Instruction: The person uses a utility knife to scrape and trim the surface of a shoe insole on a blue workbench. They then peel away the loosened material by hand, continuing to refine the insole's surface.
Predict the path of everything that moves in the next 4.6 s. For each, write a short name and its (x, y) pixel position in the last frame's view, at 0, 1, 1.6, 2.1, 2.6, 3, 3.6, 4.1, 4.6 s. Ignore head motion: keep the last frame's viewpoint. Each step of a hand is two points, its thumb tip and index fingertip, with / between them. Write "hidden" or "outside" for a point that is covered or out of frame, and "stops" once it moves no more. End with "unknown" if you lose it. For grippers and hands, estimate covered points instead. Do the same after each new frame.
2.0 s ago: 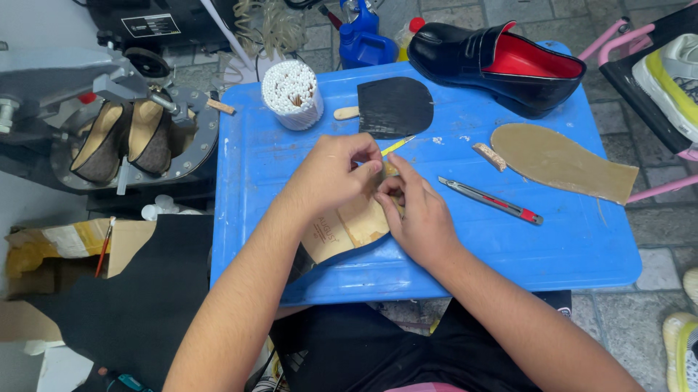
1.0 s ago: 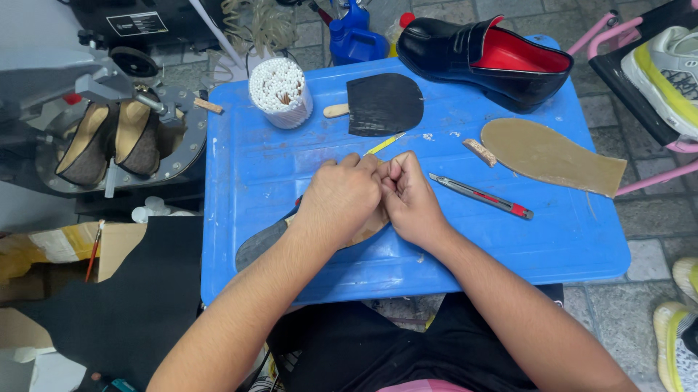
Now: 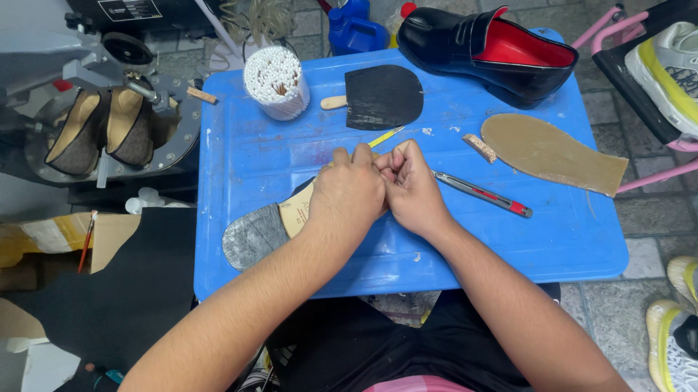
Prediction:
black loafer with worn tan sole and dark heel: (308, 212) (308, 214) (315, 188) (311, 207) (309, 200) (312, 204) (304, 208) (308, 205) (308, 203)
left hand: (372, 191)/(360, 180) (364, 184)/(350, 175) (373, 207)/(362, 197) (372, 212)/(365, 196) (362, 202)/(357, 189) (361, 205)/(357, 193) (343, 177)/(341, 173) (345, 193)/(349, 182) (370, 202)/(356, 193)
right hand: (379, 178)/(392, 166) (378, 179)/(395, 170) (379, 207)/(403, 200) (382, 203)/(402, 205) (380, 209)/(403, 208) (376, 206)/(395, 203) (363, 209)/(363, 184) (371, 197)/(379, 190) (372, 190)/(388, 184)

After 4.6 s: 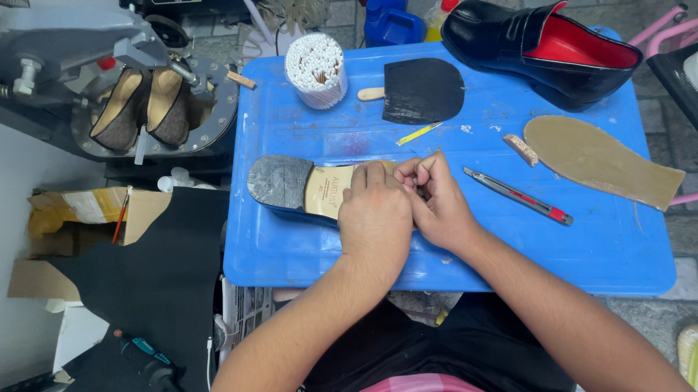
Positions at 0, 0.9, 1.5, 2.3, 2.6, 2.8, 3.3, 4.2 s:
left hand: (400, 198)/(387, 187) (386, 177)/(379, 168) (390, 195)/(381, 183) (387, 201)/(387, 187) (378, 188)/(374, 174) (384, 198)/(376, 188) (386, 195)/(379, 175) (383, 191)/(377, 178)
right hand: (403, 185)/(420, 180) (399, 188)/(419, 184) (397, 190)/(417, 190) (391, 194)/(409, 185) (391, 186)/(414, 180) stops

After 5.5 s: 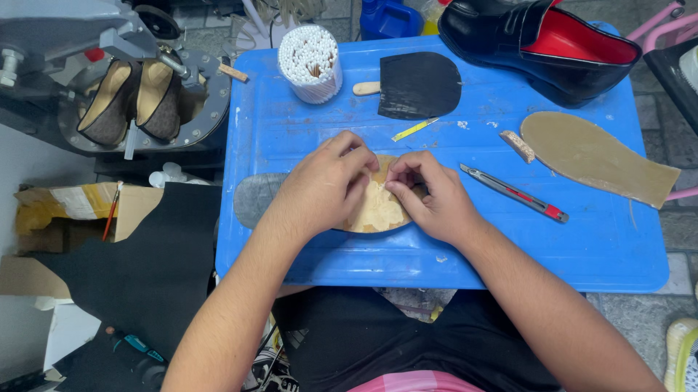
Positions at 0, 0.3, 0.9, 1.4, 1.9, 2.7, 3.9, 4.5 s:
black loafer with worn tan sole and dark heel: (325, 198) (331, 210) (342, 224) (415, 220) (447, 222) (454, 226) (351, 215) (340, 199)
left hand: (362, 182)/(370, 170) (384, 192)/(397, 164) (391, 191)/(389, 186) (373, 160)/(370, 158) (388, 206)/(370, 195) (392, 203)/(383, 202) (370, 210)/(394, 167) (399, 193)/(398, 179)
right hand: (389, 188)/(396, 171) (409, 169)/(415, 157) (411, 167)/(419, 151) (409, 147)/(398, 126) (374, 176)/(356, 162) (395, 179)/(384, 170) (409, 190)/(411, 164) (412, 193)/(416, 146)

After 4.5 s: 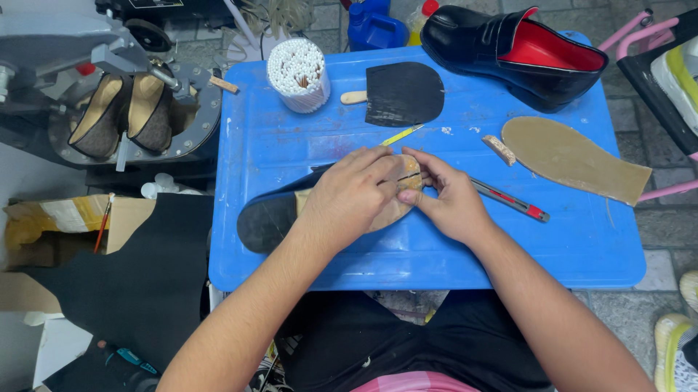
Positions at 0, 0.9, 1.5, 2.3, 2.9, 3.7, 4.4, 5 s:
black loafer with worn tan sole and dark heel: (332, 204) (334, 190) (335, 190) (333, 194) (332, 190) (340, 185) stops
left hand: (389, 196)/(386, 183) (391, 166)/(383, 158) (392, 166)/(385, 158) (377, 161)/(381, 156) (394, 173)/(395, 162) (392, 167)/(392, 156) (399, 165)/(398, 155) (394, 176)/(398, 158)
right hand: (401, 196)/(404, 151) (403, 187)/(413, 139) (386, 180)/(407, 126) (389, 174)/(398, 130) (416, 170)/(417, 136) (389, 180)/(405, 140) (404, 169)/(411, 135) (415, 163)/(424, 138)

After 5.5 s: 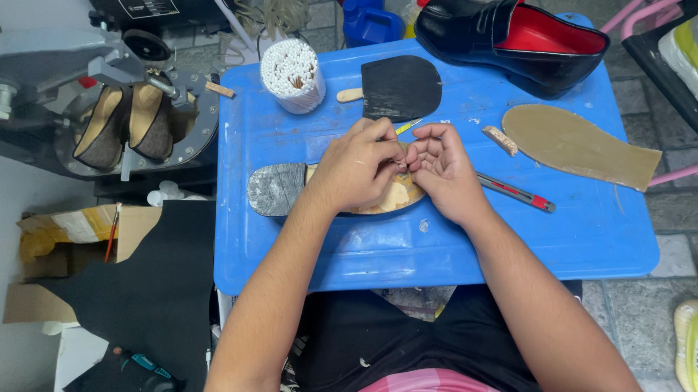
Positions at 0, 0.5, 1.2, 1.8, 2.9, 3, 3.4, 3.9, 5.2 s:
left hand: (396, 170)/(395, 166) (398, 172)/(403, 167) (392, 156)/(395, 150) (389, 143)/(385, 136) (383, 146)/(381, 134) (392, 175)/(388, 168) (395, 185)/(391, 181) (398, 190)/(392, 185) (373, 156)/(366, 147)
right hand: (413, 173)/(416, 133) (408, 181)/(409, 123) (398, 169)/(407, 134) (405, 182)/(399, 149) (405, 174)/(419, 159) (405, 173)/(423, 157) (403, 176)/(424, 164) (407, 183)/(422, 176) (390, 197)/(395, 184)

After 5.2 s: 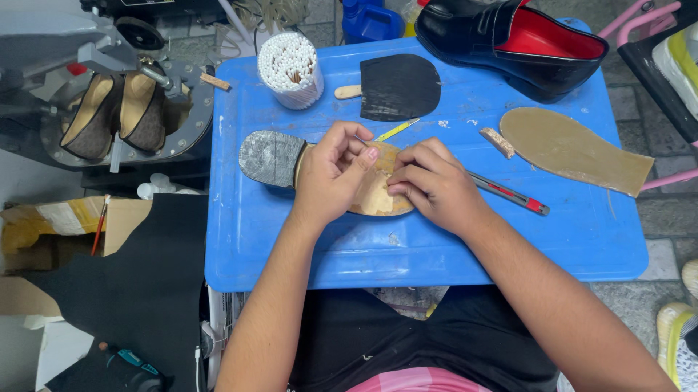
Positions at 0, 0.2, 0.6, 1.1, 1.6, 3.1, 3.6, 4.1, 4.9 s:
left hand: (374, 152)/(368, 142) (379, 164)/(376, 156) (381, 196)/(383, 178) (386, 190)/(386, 182) (374, 178)/(379, 166) (393, 189)/(386, 182) (387, 200)/(380, 179) (389, 193)/(383, 186) (392, 193)/(382, 183)
right hand: (390, 193)/(395, 180) (388, 189)/(395, 178) (399, 183)/(403, 180) (413, 165)/(409, 158) (408, 198)/(393, 175) (407, 193)/(407, 171) (402, 192)/(401, 181) (406, 190)/(403, 183) (389, 204)/(390, 185)

